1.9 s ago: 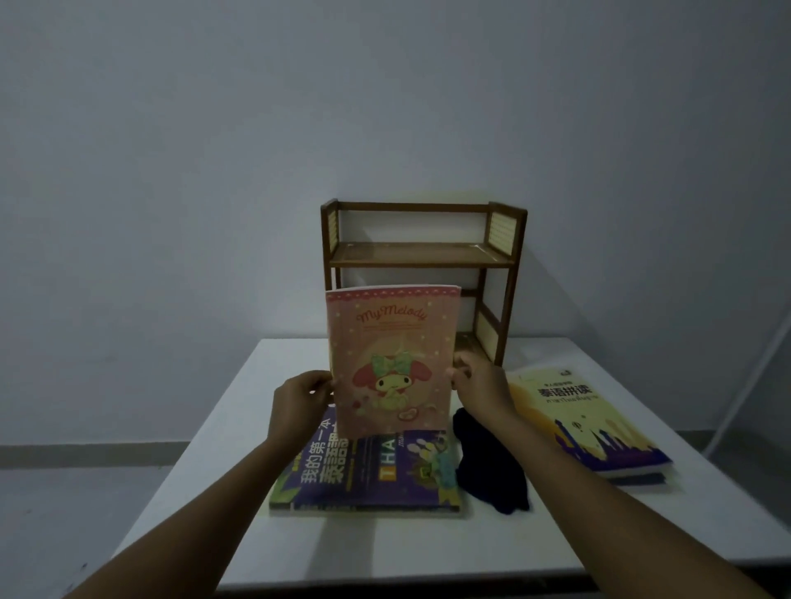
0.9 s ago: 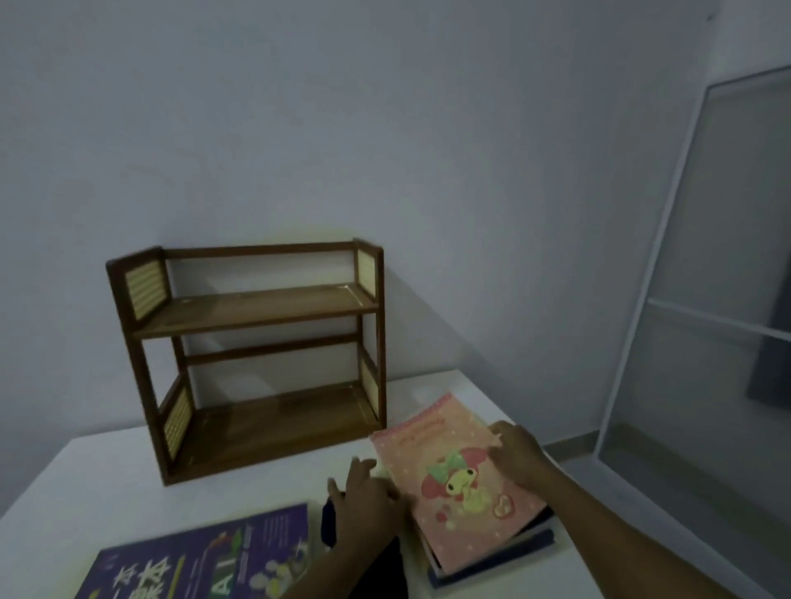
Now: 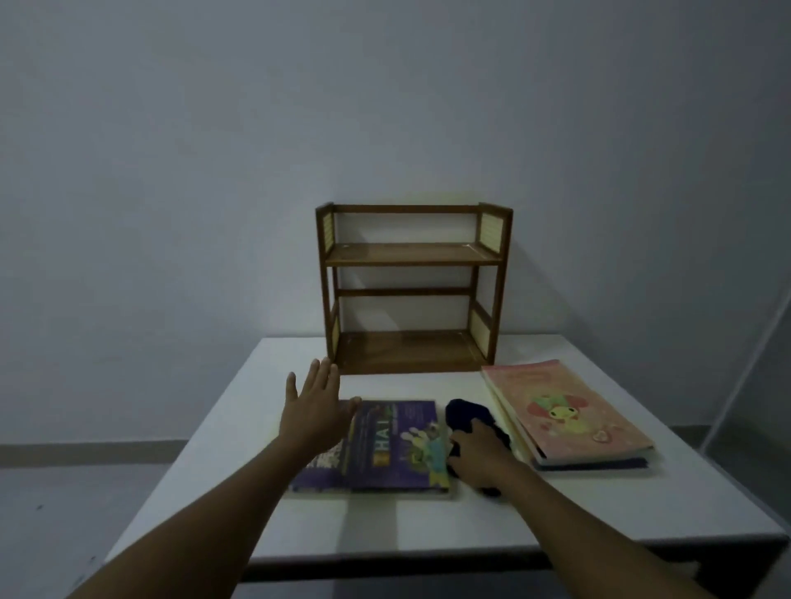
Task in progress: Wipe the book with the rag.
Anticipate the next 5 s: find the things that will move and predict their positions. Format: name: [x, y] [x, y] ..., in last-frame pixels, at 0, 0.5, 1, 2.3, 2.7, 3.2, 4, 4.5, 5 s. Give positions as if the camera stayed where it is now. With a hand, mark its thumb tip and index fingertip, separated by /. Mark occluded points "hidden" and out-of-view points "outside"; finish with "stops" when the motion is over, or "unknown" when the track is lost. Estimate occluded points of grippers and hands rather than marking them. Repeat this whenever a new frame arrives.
purple Thai textbook with clear cover: [368, 446] [368, 446] [370, 443] [370, 441] [369, 444] [371, 444] [372, 377] [372, 377] [380, 431]
dark navy rag: [477, 438] [440, 427] [338, 457] [316, 446] [372, 437] [431, 431] [472, 465] stops
left hand: [358, 393]/[334, 360] [301, 442]/[281, 409] [328, 470]/[298, 416] [326, 469]/[279, 406] [326, 466]/[283, 412] [329, 467]/[289, 414] [356, 376]/[354, 361] [319, 355]/[322, 376] [349, 419]/[327, 392]
right hand: [453, 456]/[459, 438] [441, 398]/[436, 398] [340, 458]/[337, 444] [324, 450]/[303, 424] [381, 453]/[362, 420] [442, 435]/[433, 405] [449, 414]/[453, 386] [412, 367]/[414, 361] [451, 414]/[451, 391]

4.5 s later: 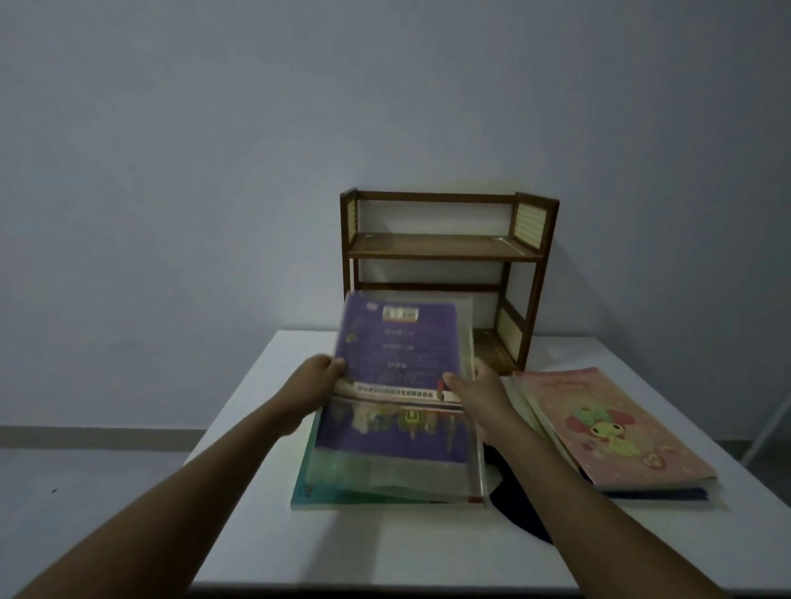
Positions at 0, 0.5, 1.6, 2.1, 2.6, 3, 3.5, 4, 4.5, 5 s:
purple Thai textbook with clear cover: [398, 380] [404, 438] [400, 439] [399, 438] [398, 437] [396, 440] [403, 442] [400, 442] [402, 438] [413, 432]
dark navy rag: [517, 498] [517, 498] [407, 449] [393, 453] [390, 441] [386, 423] [430, 424] [444, 449] [415, 461] [406, 447]
left hand: [343, 357]/[346, 380] [374, 429]/[349, 394] [376, 439]/[360, 400] [377, 440]/[361, 398] [378, 443]/[357, 395] [377, 444]/[354, 399] [371, 440]/[356, 405] [361, 440]/[353, 404] [363, 427]/[359, 407] [369, 419]/[360, 393]
right hand: [444, 373]/[446, 366] [485, 425]/[484, 399] [411, 453]/[393, 428] [400, 455]/[373, 437] [382, 433]/[361, 410] [384, 428]/[370, 400] [425, 437]/[418, 408] [439, 444]/[433, 416] [416, 459]/[395, 432] [401, 441]/[389, 416]

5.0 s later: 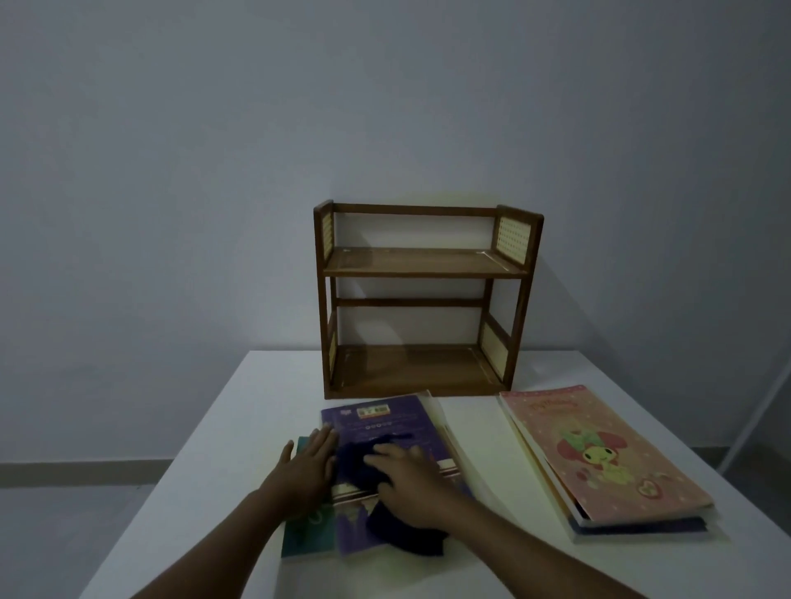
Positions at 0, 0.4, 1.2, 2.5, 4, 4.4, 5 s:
purple Thai textbook with clear cover: [395, 467] [386, 466] [396, 468] [440, 401] [598, 383] [600, 432] [604, 445]
dark navy rag: [388, 492] [397, 472] [522, 496] [522, 496] [522, 496] [522, 496] [514, 490]
left hand: [347, 455]/[337, 424] [339, 456]/[335, 424] [342, 475]/[338, 440] [375, 395]/[378, 382] [548, 385]/[529, 390] [555, 421]/[531, 429] [356, 432]/[342, 418]
right hand: [382, 480]/[369, 450] [387, 476]/[382, 442] [464, 445]/[468, 435] [483, 405]/[472, 391] [638, 370]/[635, 359] [637, 413]/[644, 404] [498, 482]/[492, 449]

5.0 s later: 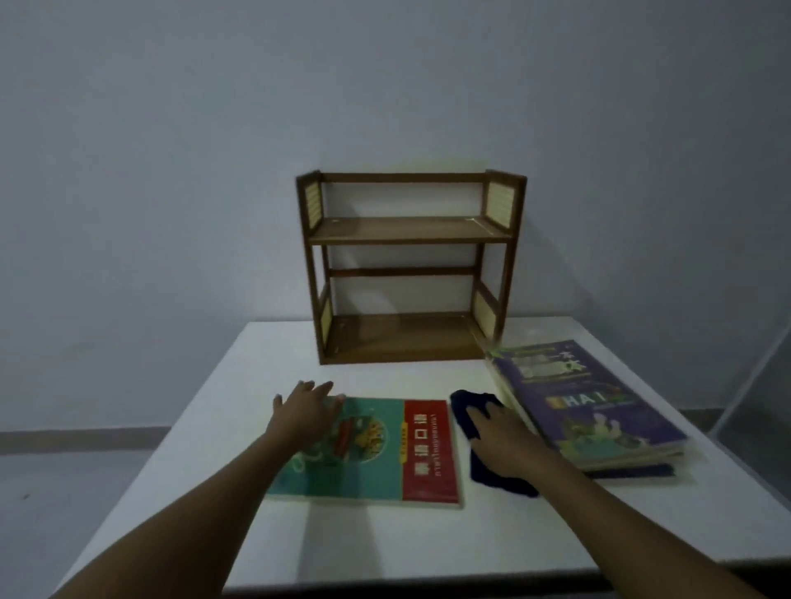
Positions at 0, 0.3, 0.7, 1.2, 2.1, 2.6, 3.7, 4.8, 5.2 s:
teal and red Thailand book: [366, 448] [366, 448] [362, 448] [362, 446] [361, 451] [364, 450] [376, 408] [367, 446] [371, 448]
dark navy rag: [489, 442] [451, 414] [375, 435] [383, 415] [301, 464] [438, 442] [486, 461] [385, 442] [360, 452]
left hand: [340, 392]/[329, 380] [318, 462]/[281, 418] [326, 479]/[290, 407] [323, 479]/[282, 403] [313, 482]/[295, 412] [322, 485]/[312, 410] [314, 395]/[312, 413] [320, 436]/[315, 401] [325, 435]/[317, 403]
right hand: [477, 436]/[473, 407] [459, 383]/[449, 363] [378, 433]/[363, 411] [391, 416]/[372, 388] [313, 480]/[287, 446] [430, 446]/[429, 407] [401, 382]/[408, 372] [391, 439]/[382, 409] [374, 448]/[359, 419]

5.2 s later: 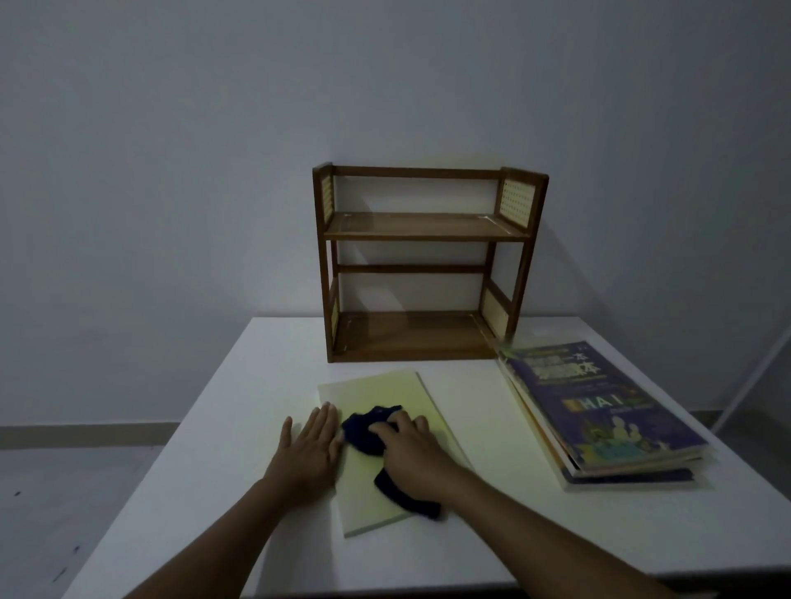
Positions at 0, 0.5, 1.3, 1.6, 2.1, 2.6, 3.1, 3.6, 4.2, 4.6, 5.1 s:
purple Thai textbook with clear cover: [597, 401] [597, 401] [597, 401] [597, 401] [597, 401] [597, 401] [597, 401] [597, 401] [597, 401] [597, 401] [638, 461]
teal and red Thailand book: [391, 448] [392, 447] [394, 447] [392, 441] [393, 448] [391, 450] [387, 352] [398, 369] [594, 377] [586, 394] [599, 395]
dark navy rag: [386, 453] [362, 444] [419, 405] [359, 446] [483, 437] [503, 465] stops
left hand: [346, 434]/[334, 401] [339, 438]/[331, 401] [338, 433]/[326, 404] [344, 444]/[330, 407] [341, 431]/[324, 402] [330, 458]/[328, 445] [327, 364]/[331, 362] [352, 370]/[351, 373] [549, 363]/[536, 363] [547, 379]/[524, 376] [555, 376]/[543, 371]
right hand: [394, 448]/[378, 418] [362, 473]/[355, 423] [418, 414]/[412, 383] [344, 489]/[348, 433] [481, 447]/[479, 412] [434, 435]/[450, 430] [483, 313]/[455, 328] [454, 374]/[452, 361] [637, 353]/[640, 360] [622, 380]/[631, 389] [613, 378]/[631, 394]

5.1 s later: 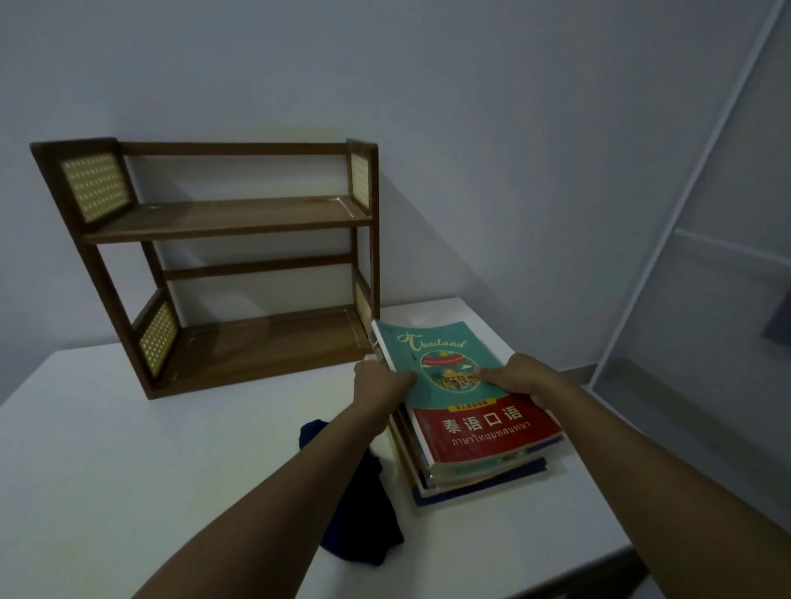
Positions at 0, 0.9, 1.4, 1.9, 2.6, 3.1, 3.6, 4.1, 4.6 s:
teal and red Thailand book: [461, 389] [465, 382] [342, 320] [168, 406] [160, 410] [161, 405] [169, 413] [160, 414] [78, 364]
left hand: [411, 377]/[401, 372] [421, 369]/[422, 353] [271, 312]/[259, 271] [69, 411]/[56, 373] [63, 418]/[49, 392] [70, 411]/[54, 380] [49, 454]/[71, 399] [132, 366]/[136, 315] outside
right hand: [470, 370]/[492, 383] [481, 360]/[486, 366] [375, 302]/[391, 278] [203, 390]/[235, 357] [194, 402]/[225, 368] [202, 394]/[223, 361] [217, 429]/[238, 382] [212, 424]/[227, 382] [175, 401]/[206, 351]

